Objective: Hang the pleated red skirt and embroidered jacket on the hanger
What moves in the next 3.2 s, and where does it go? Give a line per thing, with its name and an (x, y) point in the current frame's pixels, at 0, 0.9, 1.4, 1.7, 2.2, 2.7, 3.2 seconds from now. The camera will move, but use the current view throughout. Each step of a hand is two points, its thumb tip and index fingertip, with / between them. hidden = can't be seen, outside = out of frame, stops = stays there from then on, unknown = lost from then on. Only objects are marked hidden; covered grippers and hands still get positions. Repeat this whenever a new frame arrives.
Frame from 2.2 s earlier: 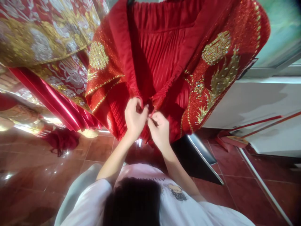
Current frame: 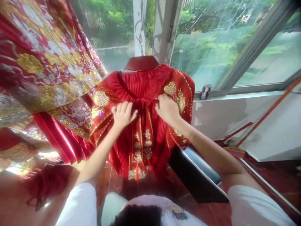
pleated red skirt: (142, 119) (144, 120) (142, 123) (143, 125) (144, 121) (144, 118) (146, 113)
left hand: (133, 110)/(131, 104) (139, 104)/(137, 107) (121, 102)/(123, 103) (135, 90)/(136, 91) (141, 99)/(142, 101) (131, 98)/(131, 100) (136, 94)/(129, 100)
right hand: (158, 105)/(156, 103) (149, 94)/(149, 98) (159, 104)/(160, 100) (145, 94)/(153, 90) (146, 95)/(140, 88) (154, 95)/(150, 93) (153, 95)/(153, 91)

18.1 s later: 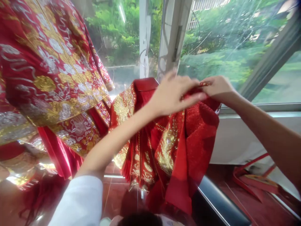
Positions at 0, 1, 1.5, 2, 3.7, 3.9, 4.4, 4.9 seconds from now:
red jacket with gold embroidery: (176, 135) (144, 127) (149, 122) (151, 125) (156, 122) (148, 123) stops
left hand: (193, 85)/(190, 85) (158, 107)/(164, 109) (127, 68)/(126, 81) (120, 103)/(116, 105) (118, 107)/(109, 101) (121, 109)/(103, 100) (125, 150)/(122, 142) (120, 161)/(120, 156)
right hand: (197, 90)/(194, 91) (162, 122)/(156, 112) (165, 82)/(164, 86) (197, 100)/(197, 104) (197, 95)/(194, 104) (198, 99)/(196, 98) (162, 145)/(162, 140) (167, 146)/(166, 141)

